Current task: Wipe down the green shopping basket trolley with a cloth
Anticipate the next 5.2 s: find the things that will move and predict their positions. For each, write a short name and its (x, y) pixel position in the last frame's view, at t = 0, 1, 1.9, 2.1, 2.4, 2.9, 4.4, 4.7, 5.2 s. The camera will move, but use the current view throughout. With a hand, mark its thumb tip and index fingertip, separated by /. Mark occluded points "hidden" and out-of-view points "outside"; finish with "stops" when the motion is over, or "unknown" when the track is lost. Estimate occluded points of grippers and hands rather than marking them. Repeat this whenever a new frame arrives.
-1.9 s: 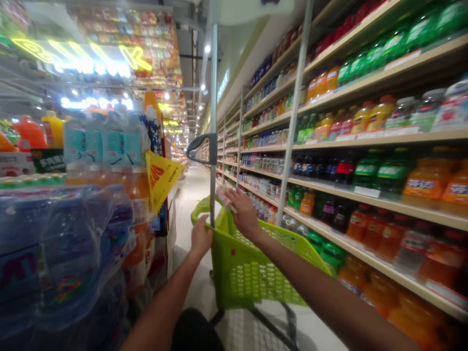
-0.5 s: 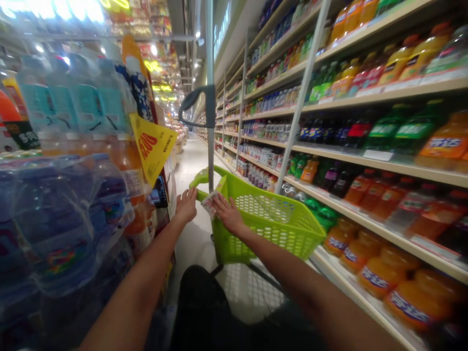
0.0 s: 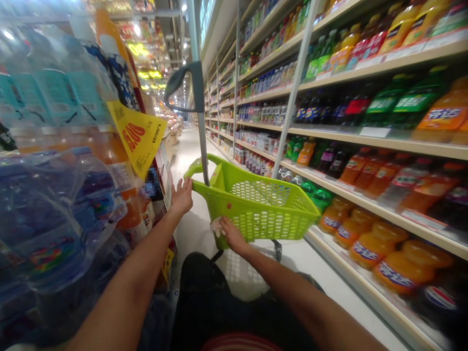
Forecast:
white wiping cloth: (216, 227) (224, 192) (244, 211) (248, 224) (258, 193) (263, 217) (291, 206) (295, 212) (293, 204)
green shopping basket trolley: (250, 205) (249, 201) (250, 195) (247, 195) (247, 190) hidden (253, 189) (251, 190) (253, 201)
left hand: (225, 192)/(229, 175) (249, 198)/(253, 183) (270, 218)/(275, 201) (271, 225)/(276, 209) (280, 221)/(284, 202) unknown
right hand: (262, 220)/(255, 211) (269, 200)/(261, 192) (289, 220)/(282, 213) (294, 229)/(288, 221) (307, 211)/(298, 199) (309, 228)/(301, 219) (350, 227)/(339, 212) (350, 229)/(339, 216) (346, 214)/(338, 200)

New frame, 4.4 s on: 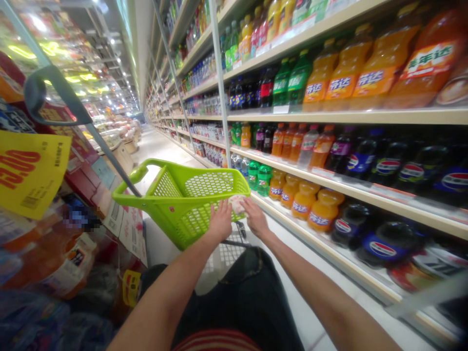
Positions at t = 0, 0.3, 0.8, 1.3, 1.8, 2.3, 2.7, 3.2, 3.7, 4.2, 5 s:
white wiping cloth: (237, 205) (244, 208) (239, 201) (197, 217) (180, 221) (187, 217) (181, 213) (155, 217) (98, 183) (141, 213) (164, 213)
green shopping basket trolley: (190, 202) (188, 203) (195, 213) (194, 222) (195, 226) (196, 228) (197, 228) (198, 226) (197, 229) (199, 227) (198, 222)
left hand: (264, 215)/(267, 199) (256, 214)/(258, 196) (214, 209)/(216, 191) (207, 214)/(208, 197) (206, 217)/(205, 200) (201, 219)/(199, 200) (180, 215)/(177, 194) (184, 217)/(181, 195) (177, 217)/(177, 195) (179, 214)/(177, 194) (198, 214)/(203, 196)
right hand: (286, 208)/(276, 197) (288, 209)/(280, 199) (281, 197)/(274, 187) (246, 205)/(235, 197) (233, 206)/(223, 197) (232, 204)/(223, 194) (227, 203)/(218, 191) (206, 203)/(194, 196) (170, 170)/(154, 163) (199, 198)/(187, 192) (213, 204)/(204, 196)

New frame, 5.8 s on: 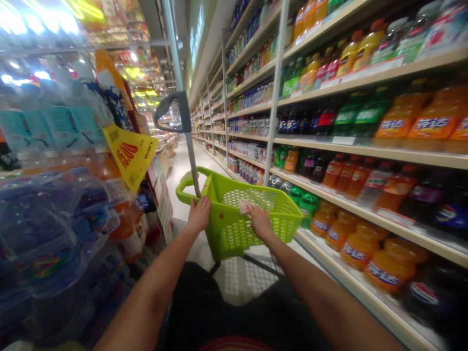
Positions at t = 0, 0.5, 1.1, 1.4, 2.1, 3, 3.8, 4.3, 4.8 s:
white wiping cloth: (245, 207) (242, 209) (248, 213) (240, 212) (237, 211) (252, 214) (251, 216) (243, 215) (225, 204)
green shopping basket trolley: (241, 214) (238, 215) (239, 216) (236, 216) (232, 213) (232, 215) (245, 224) (245, 223) (245, 218)
left hand: (244, 209)/(248, 195) (250, 212)/(255, 201) (252, 216)/(258, 203) (256, 217)/(258, 203) (266, 223)/(270, 208) (256, 219)/(259, 203) (246, 215)/(249, 199) (249, 216)/(250, 200) (238, 211)/(236, 193)
right hand: (289, 211)/(280, 200) (290, 214)/(280, 203) (295, 214)/(285, 205) (287, 215)/(278, 205) (286, 218)/(276, 208) (301, 222)/(290, 208) (296, 220)/(286, 206) (287, 216)/(277, 203) (268, 206)/(261, 194)

